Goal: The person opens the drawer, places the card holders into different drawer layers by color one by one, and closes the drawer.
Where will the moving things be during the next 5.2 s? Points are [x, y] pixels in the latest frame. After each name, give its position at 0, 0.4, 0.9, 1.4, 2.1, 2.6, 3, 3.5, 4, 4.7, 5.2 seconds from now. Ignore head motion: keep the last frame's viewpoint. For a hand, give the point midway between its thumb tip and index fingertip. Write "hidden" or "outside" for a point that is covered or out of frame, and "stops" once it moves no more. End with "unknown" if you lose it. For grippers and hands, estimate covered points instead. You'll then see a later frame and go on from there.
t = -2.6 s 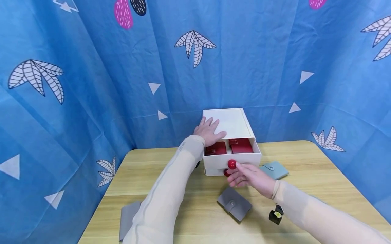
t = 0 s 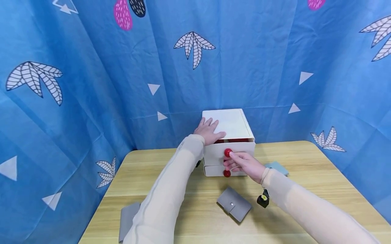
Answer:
white drawer with red knob: [220, 162] [220, 162] [220, 162] [220, 162] [220, 162] [220, 162] [220, 162] [231, 160] stops
right hand: [224, 158] [224, 155] [224, 152] [223, 151] [224, 152] [227, 159] [228, 165] [225, 166] stops

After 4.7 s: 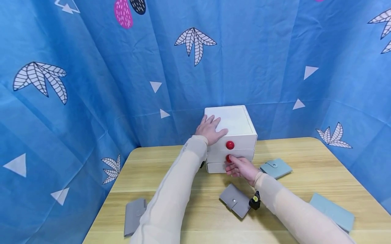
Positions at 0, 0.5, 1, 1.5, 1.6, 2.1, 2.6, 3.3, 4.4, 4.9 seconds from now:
white drawer with red knob: [230, 157] [230, 156] [231, 160] [232, 164] [231, 164] [232, 169] [233, 173] stops
right hand: [225, 161] [225, 161] [225, 165] [226, 172] [226, 173] [228, 181] [228, 189] [228, 195] [238, 200] [251, 173]

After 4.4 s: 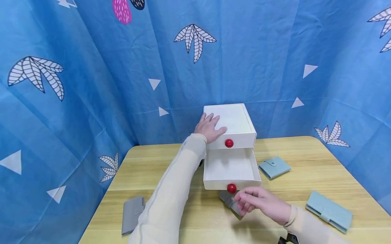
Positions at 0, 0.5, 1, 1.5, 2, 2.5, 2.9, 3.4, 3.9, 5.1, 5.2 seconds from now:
right hand: [236, 198] [249, 171] [257, 143] [251, 130] [240, 125] [231, 120] [228, 121] unknown

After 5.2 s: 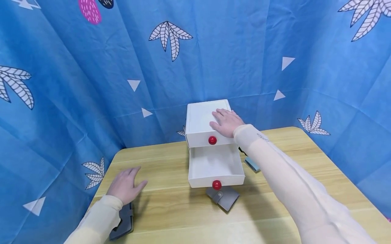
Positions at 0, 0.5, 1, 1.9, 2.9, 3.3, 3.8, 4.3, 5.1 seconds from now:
gray card holder: [123, 220] [123, 220] [123, 217] [146, 200] [163, 192] [166, 191] stops
left hand: [140, 174] [124, 203] [126, 208] [147, 191] [165, 183] [167, 182] [167, 181] [161, 182] [160, 189]

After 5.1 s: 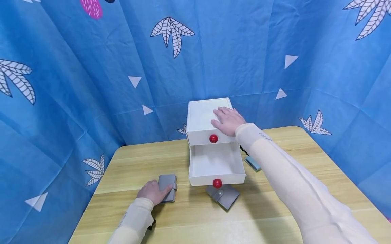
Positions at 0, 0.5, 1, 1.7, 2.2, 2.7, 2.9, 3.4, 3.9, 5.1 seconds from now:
gray card holder: [167, 188] [167, 187] [168, 186] [172, 185] [173, 187] [173, 187] [173, 187] [172, 187] [171, 188] [169, 165]
left hand: [161, 187] [160, 186] [161, 185] [165, 179] [168, 184] [170, 186] [169, 186] [167, 185] [166, 185] [162, 163]

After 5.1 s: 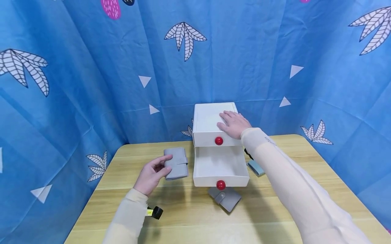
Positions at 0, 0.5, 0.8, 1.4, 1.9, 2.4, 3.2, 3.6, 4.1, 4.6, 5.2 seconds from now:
gray card holder: [176, 163] [188, 159] [196, 158] [208, 157] [215, 160] [220, 163] [233, 165] stops
left hand: [169, 162] [181, 158] [190, 157] [203, 156] [212, 157] [218, 163] [227, 168] [228, 169] [228, 170] [226, 163] [240, 194]

